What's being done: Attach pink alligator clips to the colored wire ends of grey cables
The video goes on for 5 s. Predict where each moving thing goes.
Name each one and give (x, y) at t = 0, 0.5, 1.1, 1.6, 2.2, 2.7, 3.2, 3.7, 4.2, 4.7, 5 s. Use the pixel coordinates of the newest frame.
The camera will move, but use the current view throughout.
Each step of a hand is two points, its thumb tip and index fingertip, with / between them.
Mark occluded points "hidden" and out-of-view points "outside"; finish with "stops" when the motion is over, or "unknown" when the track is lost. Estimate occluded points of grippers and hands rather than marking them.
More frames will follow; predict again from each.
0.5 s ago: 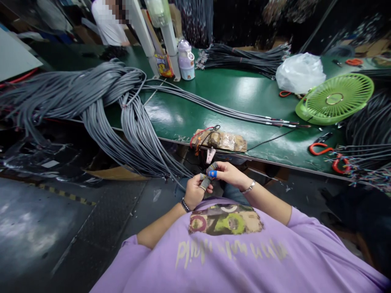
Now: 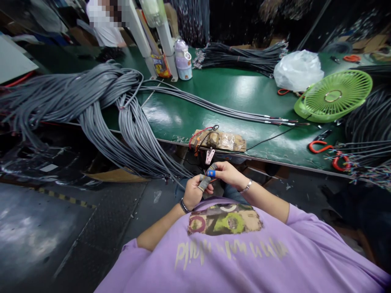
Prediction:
left hand: (210, 179)/(210, 185) (208, 171)/(208, 174) (208, 172)/(208, 175) (211, 178)/(210, 182) (209, 179)/(206, 181) (211, 181)/(209, 184) (204, 176)/(204, 180) (210, 180)/(207, 182) (209, 179)/(206, 182) (207, 176)/(204, 180) (204, 176)/(203, 180)
right hand: (208, 175)/(209, 175) (214, 146)/(206, 155) (216, 150)/(208, 159) (208, 175)/(210, 174) (204, 175)/(209, 175) (206, 177)/(208, 177) (206, 174)/(209, 176) (203, 175)/(206, 176) (203, 174)/(205, 175) (204, 171)/(207, 174) (219, 158)/(213, 166)

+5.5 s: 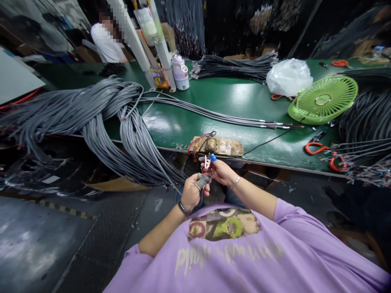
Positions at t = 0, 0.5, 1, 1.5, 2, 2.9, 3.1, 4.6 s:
right hand: (209, 152)/(203, 161) (211, 150)/(204, 160) (209, 156)/(205, 162) (210, 153)/(205, 160) (207, 181)/(208, 180) (215, 156)/(209, 167) (210, 152)/(205, 161) (209, 154)/(205, 159)

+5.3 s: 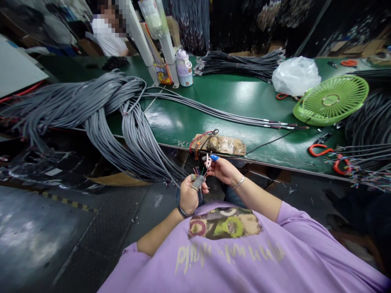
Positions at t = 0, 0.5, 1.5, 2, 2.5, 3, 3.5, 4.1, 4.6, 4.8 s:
left hand: (202, 176)/(202, 179) (207, 180)/(204, 183) (205, 177)/(205, 181) (211, 174)/(209, 178) (205, 177)/(205, 180) (209, 181)/(207, 184) (202, 177)/(202, 179) (209, 175)/(208, 178) (209, 176)/(208, 179) (207, 177)/(207, 181)
right hand: (210, 155)/(206, 160) (205, 176)/(206, 175) (214, 160)/(210, 169) (211, 149)/(206, 157) (215, 154)/(208, 166) (206, 177)/(208, 177) (214, 164)/(211, 170) (211, 151)/(209, 159) stops

